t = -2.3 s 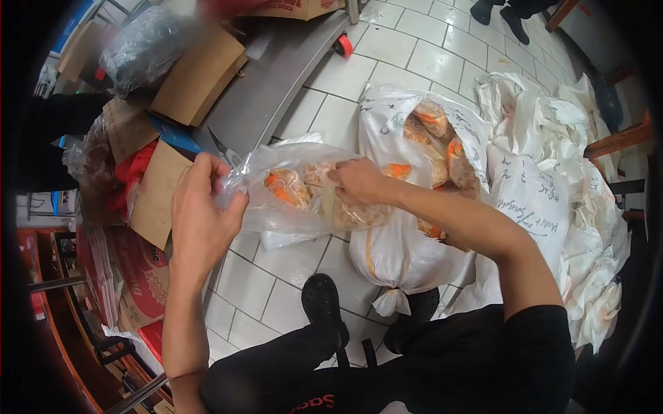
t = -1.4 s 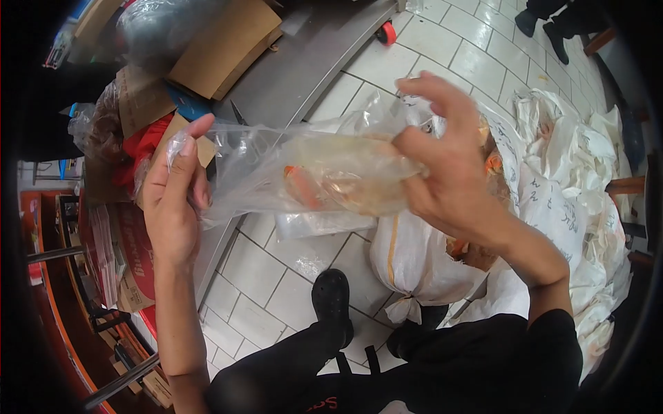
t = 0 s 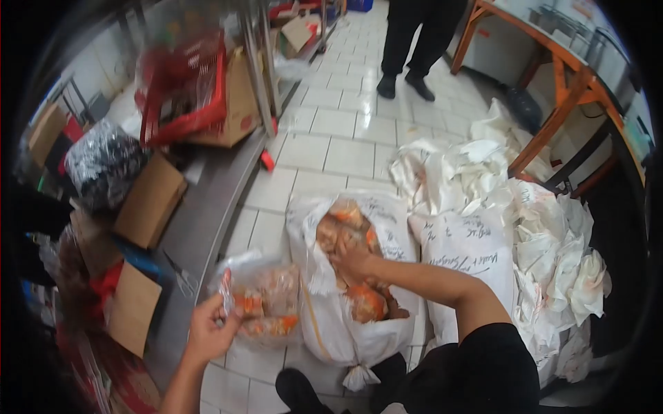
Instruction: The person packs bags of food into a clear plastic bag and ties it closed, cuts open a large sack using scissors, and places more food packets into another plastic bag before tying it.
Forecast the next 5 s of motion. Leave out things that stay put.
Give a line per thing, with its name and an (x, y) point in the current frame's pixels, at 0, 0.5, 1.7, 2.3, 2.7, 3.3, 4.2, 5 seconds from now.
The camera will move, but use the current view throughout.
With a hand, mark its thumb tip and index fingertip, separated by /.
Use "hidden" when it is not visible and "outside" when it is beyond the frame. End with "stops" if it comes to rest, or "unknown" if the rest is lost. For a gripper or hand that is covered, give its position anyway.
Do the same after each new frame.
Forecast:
clear plastic bag: (259, 300) (261, 323) (262, 327) (250, 342) (246, 332) (241, 318) (253, 307) (252, 322)
orange-labelled food packet: (347, 259) (355, 259) (355, 276) (362, 296) (337, 258) (228, 324) (231, 303) (230, 317)
orange-labelled food packet: hidden hidden hidden hidden hidden (318, 300) (360, 301) (361, 302)
left hand: (240, 310)/(230, 277) (234, 311)/(223, 282) (226, 311)/(233, 282) (203, 315)/(219, 291) (199, 306)/(216, 285) (171, 308)/(198, 289) (199, 309)/(214, 284) (201, 312)/(219, 290)
right hand: (355, 275)/(334, 253) (362, 273)/(362, 260) (357, 289)/(379, 246) (370, 289)/(378, 281) (377, 243)/(369, 236) (241, 334)/(224, 312) (366, 308)/(357, 294) (359, 299)/(353, 287)

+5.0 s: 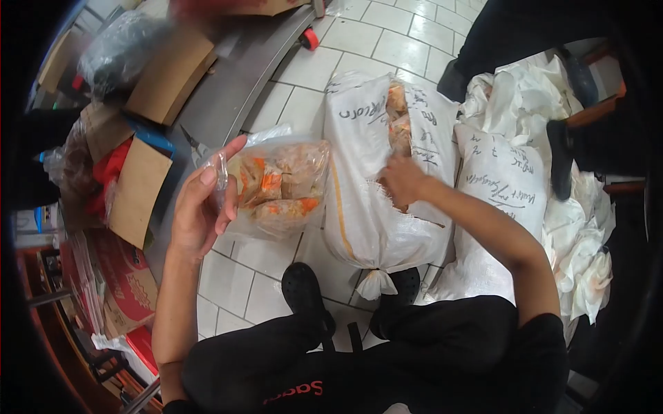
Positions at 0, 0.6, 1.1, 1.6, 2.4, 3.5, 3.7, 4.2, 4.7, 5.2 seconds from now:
clear plastic bag: (275, 186) (263, 162) (271, 171) (256, 185) (248, 185) (285, 234) (278, 223) (267, 257) (237, 301) (269, 204)
orange-labelled food packet: (247, 178) (235, 157) (244, 166) (224, 169) (222, 174) hidden hidden hidden hidden hidden
orange-labelled food packet: (398, 195) (398, 195) (408, 194) (415, 185) (250, 208) (236, 245) (243, 200) (202, 255) hidden hidden
left hand: (208, 163)/(239, 145) (207, 170)/(236, 146) (214, 168)/(241, 146) (196, 165)/(230, 144) (161, 172)/(205, 156) (226, 137)/(226, 143) (220, 151)/(219, 156) (196, 164)/(186, 182) (279, 333)/(235, 304) (263, 209)/(269, 212)
right hand: (393, 194)/(390, 178) (393, 205)/(389, 197) (387, 207)/(382, 201) (425, 194)/(435, 157) (295, 197)/(279, 176) (310, 153)/(337, 147) (348, 181)/(371, 181) (374, 337)/(400, 329) (207, 370)/(209, 348) (283, 247)/(282, 233)

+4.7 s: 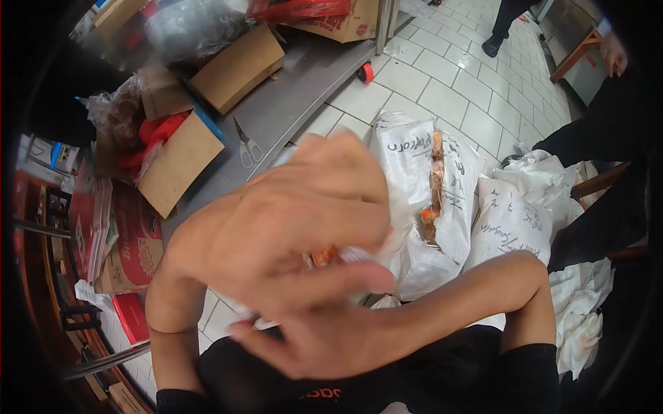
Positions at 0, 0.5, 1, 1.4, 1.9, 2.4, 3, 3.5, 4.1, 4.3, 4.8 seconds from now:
clear plastic bag: (326, 259) (333, 203) (332, 210) (322, 205) (331, 208) (360, 225) (305, 242) (297, 253) (311, 194) (324, 192) (325, 196)
left hand: (377, 276)/(351, 247) (328, 205)/(329, 210) (317, 222)/(309, 218) (306, 215)/(292, 213) (306, 226)/(293, 226) (306, 243)/(301, 243) (205, 228)/(192, 231) (247, 227)/(242, 236) (264, 207)/(243, 213) (300, 220)/(288, 213) (312, 240)/(318, 233)
right hand: (248, 333)/(257, 312) (338, 241)/(340, 229) (323, 197)/(326, 203) (324, 223)/(327, 209) (316, 235)/(323, 228) (323, 247)/(333, 238) (352, 197)/(380, 200) (352, 238)/(369, 246) (358, 226)/(378, 227) (367, 219)/(380, 226) (323, 283)/(323, 279)

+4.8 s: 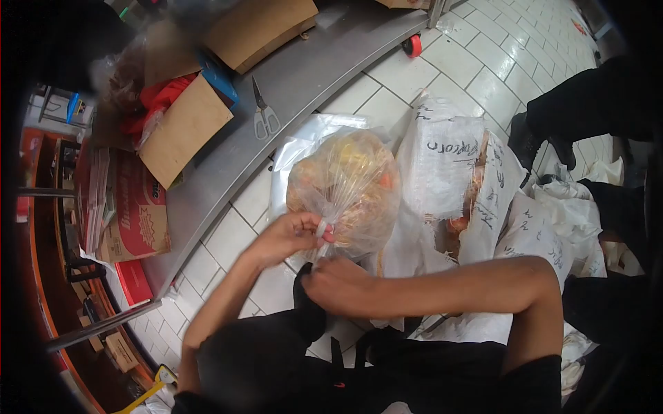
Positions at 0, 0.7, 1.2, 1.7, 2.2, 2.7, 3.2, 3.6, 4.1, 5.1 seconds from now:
clear plastic bag: (344, 194) (338, 190) (339, 195) (339, 195) (330, 192) (325, 193) (325, 198) (350, 205) (404, 303) (604, 310)
left hand: (320, 244)/(328, 236) (310, 240)/(309, 234) (306, 221)/(287, 210) (310, 216)/(307, 212) (303, 223)/(312, 222) (315, 222)/(307, 216) (308, 233)/(304, 236) (320, 226)/(299, 237) (361, 279)/(319, 296) (568, 352)/(576, 341)
right hand: (324, 293)/(324, 289) (291, 223)/(295, 217) (291, 194)/(298, 193) (304, 198)/(300, 174) (323, 229)/(321, 224) (324, 224)/(329, 218) (340, 215)/(341, 205) (373, 298)/(377, 280) (385, 340)/(373, 331) (520, 287)/(503, 255)

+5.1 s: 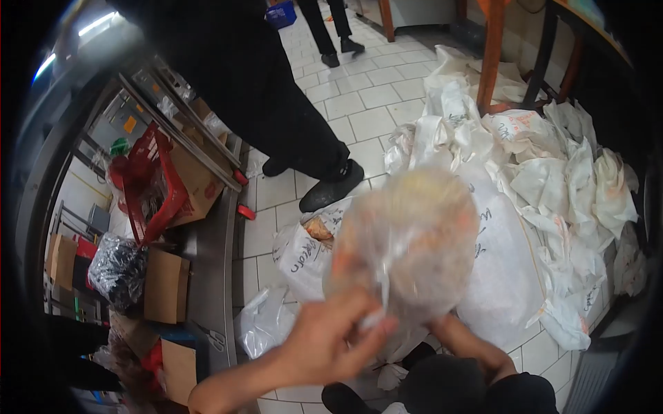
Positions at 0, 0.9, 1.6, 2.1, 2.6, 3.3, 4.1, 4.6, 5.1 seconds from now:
clear plastic bag: (404, 248) (333, 74) stops
clear plastic bag: hidden (277, 334) (269, 330) (227, 314) (136, 309) (250, 328) (274, 317) (275, 324) (290, 276)
left hand: (388, 326)/(379, 314) (277, 336)/(262, 309) (243, 312)/(246, 309) (186, 296)/(191, 298) (52, 238)/(68, 222) (235, 294)/(224, 238) (254, 251)/(258, 256) (252, 240)/(254, 248) (232, 238)/(226, 231)
right hand: (426, 271)/(396, 269) (376, 314)/(372, 310) (305, 357)/(302, 341) (269, 328)/(270, 303) (187, 320)/(184, 271) (224, 259)/(243, 248) (252, 290)/(276, 284) (252, 255)/(265, 257) (348, 195)/(361, 174)

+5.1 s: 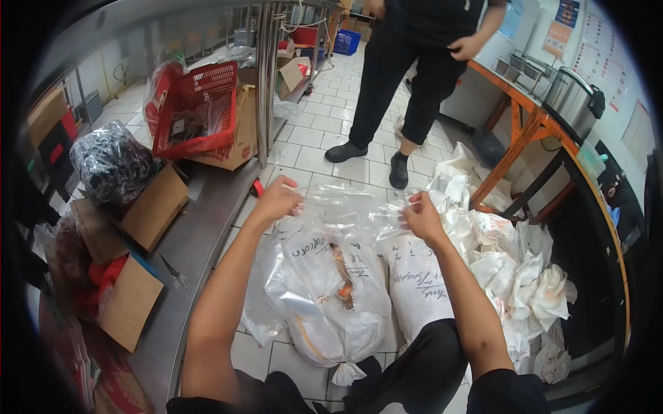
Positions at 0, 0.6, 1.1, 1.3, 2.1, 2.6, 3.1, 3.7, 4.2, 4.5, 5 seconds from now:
clear plastic bag: (331, 248) (333, 218) (336, 222) (342, 223) (343, 243) (273, 240) (244, 260) (255, 262) (253, 268) (252, 263) (243, 264)
orange-labelled food packet: hidden hidden hidden hidden hidden hidden (345, 286) (352, 293) (335, 296) stops
left hand: (302, 198)/(295, 190) (277, 190)/(269, 186) (272, 191)/(261, 180) (275, 189)/(266, 176) (310, 178)/(303, 173) (221, 170)/(214, 163) (246, 224)/(236, 210) (259, 231)/(253, 216) (250, 239)/(244, 218) (224, 230)/(217, 209) (207, 225)/(201, 222)
right hand: (402, 211)/(411, 202) (414, 211)/(422, 205) (416, 205)/(430, 198) (420, 212)/(435, 203) (411, 209)/(424, 182) (380, 219)/(369, 217) (282, 290)/(283, 290) (366, 304)/(360, 284) (341, 315)/(344, 301) (337, 311)/(343, 294) (337, 311)/(344, 289)

